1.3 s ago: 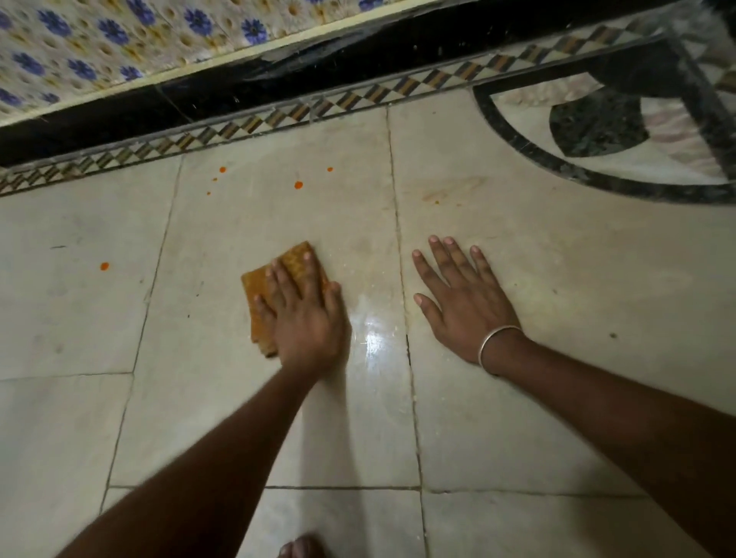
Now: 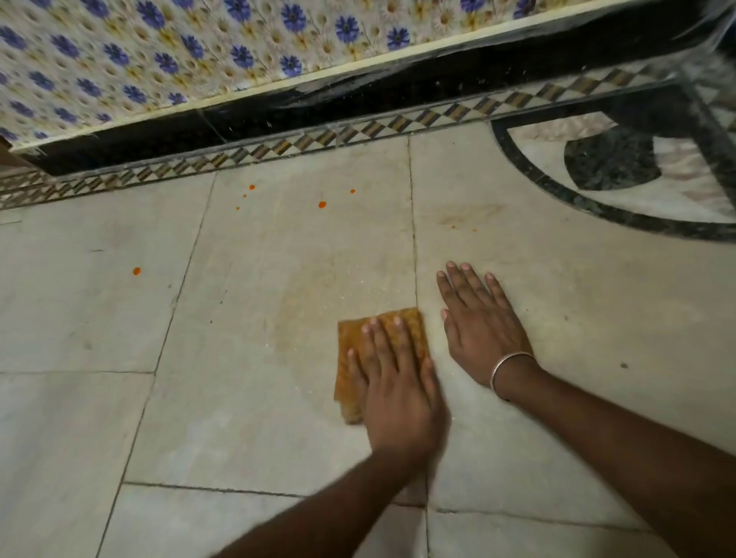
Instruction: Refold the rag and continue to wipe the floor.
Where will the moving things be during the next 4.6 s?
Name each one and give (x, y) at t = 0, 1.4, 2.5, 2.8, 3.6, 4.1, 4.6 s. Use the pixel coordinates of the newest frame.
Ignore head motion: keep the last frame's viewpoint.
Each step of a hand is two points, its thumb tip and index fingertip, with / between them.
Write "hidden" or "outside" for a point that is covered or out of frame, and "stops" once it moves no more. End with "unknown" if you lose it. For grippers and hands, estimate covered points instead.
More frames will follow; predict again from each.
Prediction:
orange patterned rag: (379, 359) (322, 347) (194, 299) (174, 300) (110, 299) (97, 294) (125, 286)
left hand: (423, 361)/(391, 321) (328, 325)/(326, 314) (190, 279)/(189, 275) (142, 268)/(149, 273) (138, 265)/(112, 261) (119, 261)/(99, 266) (147, 255)/(124, 254)
right hand: (447, 311)/(447, 275) (435, 307)/(440, 299) (260, 307)/(263, 267) (202, 304)/(215, 272) (221, 285)/(232, 255) stops

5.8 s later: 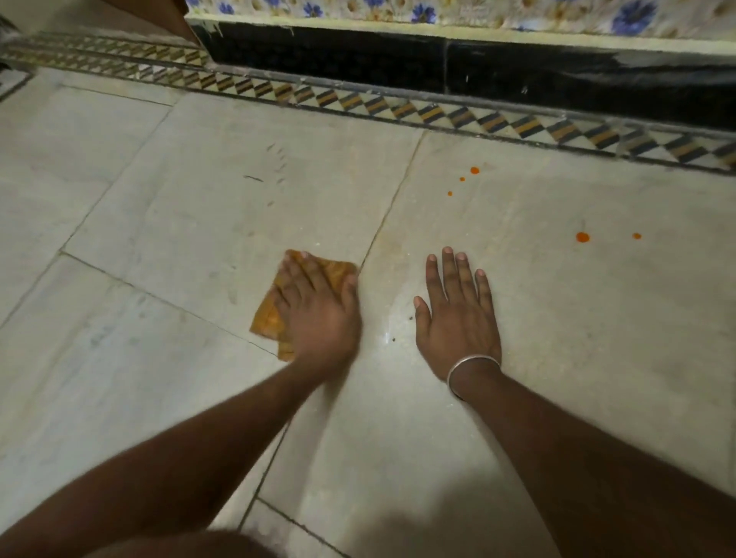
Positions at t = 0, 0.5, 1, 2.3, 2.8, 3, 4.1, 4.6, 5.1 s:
orange patterned rag: (301, 301) (315, 245) (356, 300) (472, 238) (624, 253) (623, 246) (618, 233) (605, 233) (576, 233)
left hand: (346, 274)/(299, 256) (369, 242)/(330, 208) (405, 292)/(367, 256) (464, 207)/(463, 202) (620, 194)/(584, 161) (677, 260)/(677, 214) (662, 245)/(671, 200) (653, 240)/(651, 195) (558, 254)/(568, 232)
right hand: (423, 296)/(439, 258) (423, 298)/(439, 259) (427, 299)/(441, 262) (572, 243)/(594, 191) (707, 289)/outside (694, 266)/(730, 241) (679, 272)/(716, 247) (679, 274)/(716, 249) (682, 277)/(706, 260)

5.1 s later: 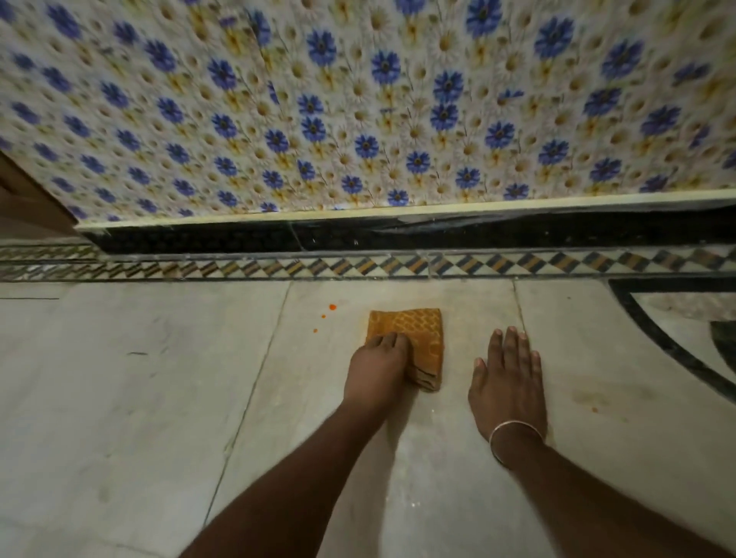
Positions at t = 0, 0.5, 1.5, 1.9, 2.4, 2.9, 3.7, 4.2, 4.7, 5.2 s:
orange patterned rag: (407, 343) (346, 317) (321, 291) (337, 289) (342, 292) (334, 303) (328, 370) (624, 414) (587, 371) (605, 390)
left hand: (399, 364)/(403, 343) (333, 308)/(324, 312) (345, 285)/(333, 263) (370, 289)/(359, 260) (376, 288)/(359, 262) (362, 301)/(346, 274) (359, 375)/(357, 380) (589, 370)/(593, 380) (644, 389)/(630, 343) (659, 408)/(648, 360)
right hand: (481, 361)/(501, 341) (396, 328)/(411, 297) (383, 340)/(397, 312) (383, 341)/(396, 312) (381, 338)/(394, 310) (384, 339)/(398, 310) (449, 365)/(460, 340) outside (672, 436)/(714, 412) (692, 437)/(714, 409)

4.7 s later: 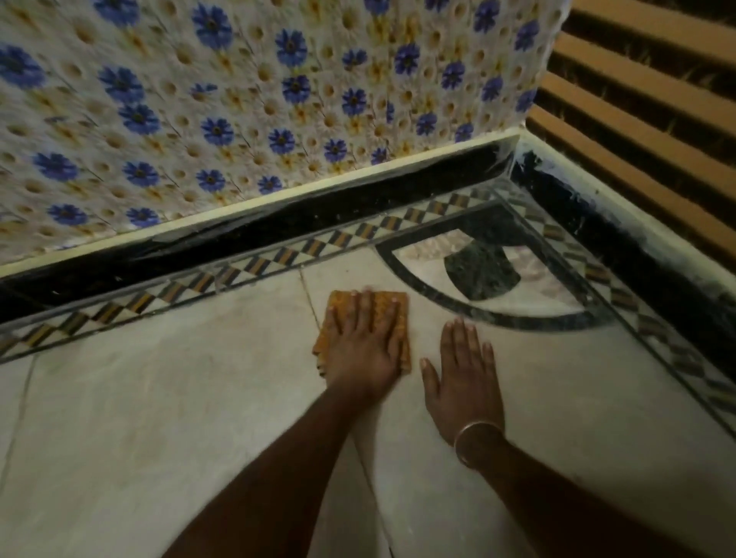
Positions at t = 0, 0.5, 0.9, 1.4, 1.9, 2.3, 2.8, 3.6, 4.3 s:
orange patterned rag: (363, 334) (378, 345) (381, 355) (384, 351) (400, 396) (423, 375) (473, 355) (465, 353) (407, 304)
left hand: (402, 332)/(390, 297) (412, 344)/(402, 306) (421, 359)/(414, 317) (430, 351)/(413, 310) (472, 420)/(423, 351) (425, 388)/(423, 378) (436, 310)/(412, 298) (522, 375)/(506, 337) (447, 307)/(436, 274)
right hand: (427, 362)/(452, 329) (438, 357)/(452, 326) (436, 359)/(452, 326) (440, 358)/(450, 325) (464, 348)/(461, 324) (536, 349)/(543, 329) (538, 350)/(548, 324) (520, 354)/(532, 321) (488, 337)/(500, 306)

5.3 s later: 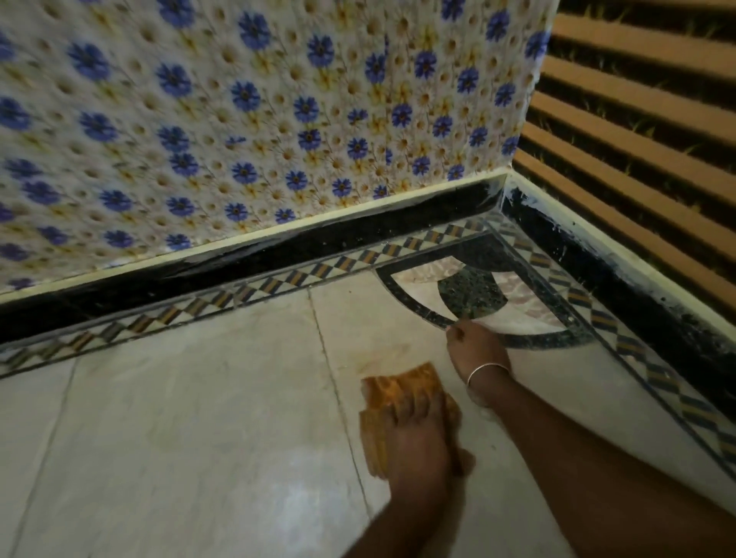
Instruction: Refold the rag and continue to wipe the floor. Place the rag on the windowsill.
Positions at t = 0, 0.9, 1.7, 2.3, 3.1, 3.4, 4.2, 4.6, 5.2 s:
orange patterned rag: (405, 416) (410, 278) (411, 336) (393, 306) (383, 292) (392, 269) (372, 297) (364, 289) (311, 197)
left hand: (459, 433)/(440, 380) (411, 263)/(382, 227) (390, 327)/(374, 302) (345, 274)/(369, 251) (307, 244)/(304, 223) (420, 273)/(402, 252) (360, 280)/(321, 243) (323, 275)/(341, 265) (288, 215)/(265, 147)
right hand: (448, 330)/(452, 342) (412, 193)/(402, 206) (425, 305)/(416, 301) (431, 274)/(424, 250) (421, 275)/(401, 251) (415, 251)/(392, 242) (394, 264)/(387, 266) (390, 271)/(393, 228) (342, 234)/(323, 139)

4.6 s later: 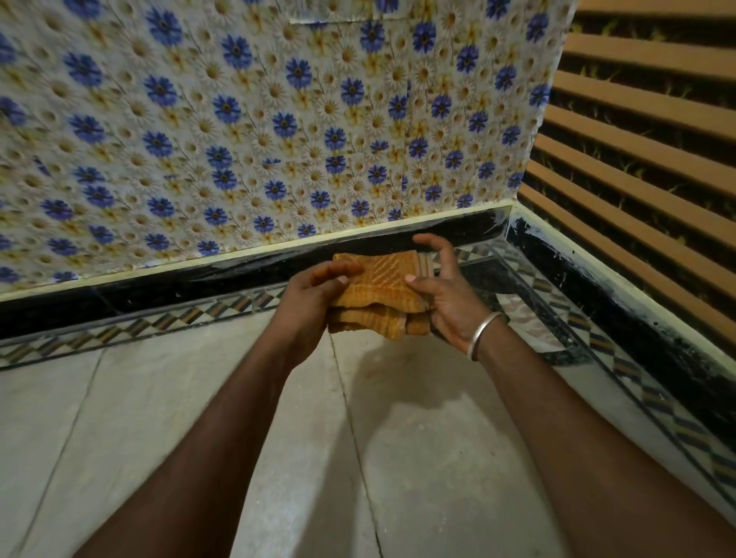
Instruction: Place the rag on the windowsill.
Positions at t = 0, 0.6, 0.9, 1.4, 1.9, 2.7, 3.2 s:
orange patterned rag: (379, 293) (343, 208) (292, 32) hidden hidden outside outside
left hand: (344, 279)/(361, 271) (322, 222)/(308, 166) (253, 47)/outside unknown
right hand: (404, 278)/(409, 242) (367, 240)/(356, 162) (317, 66)/outside unknown

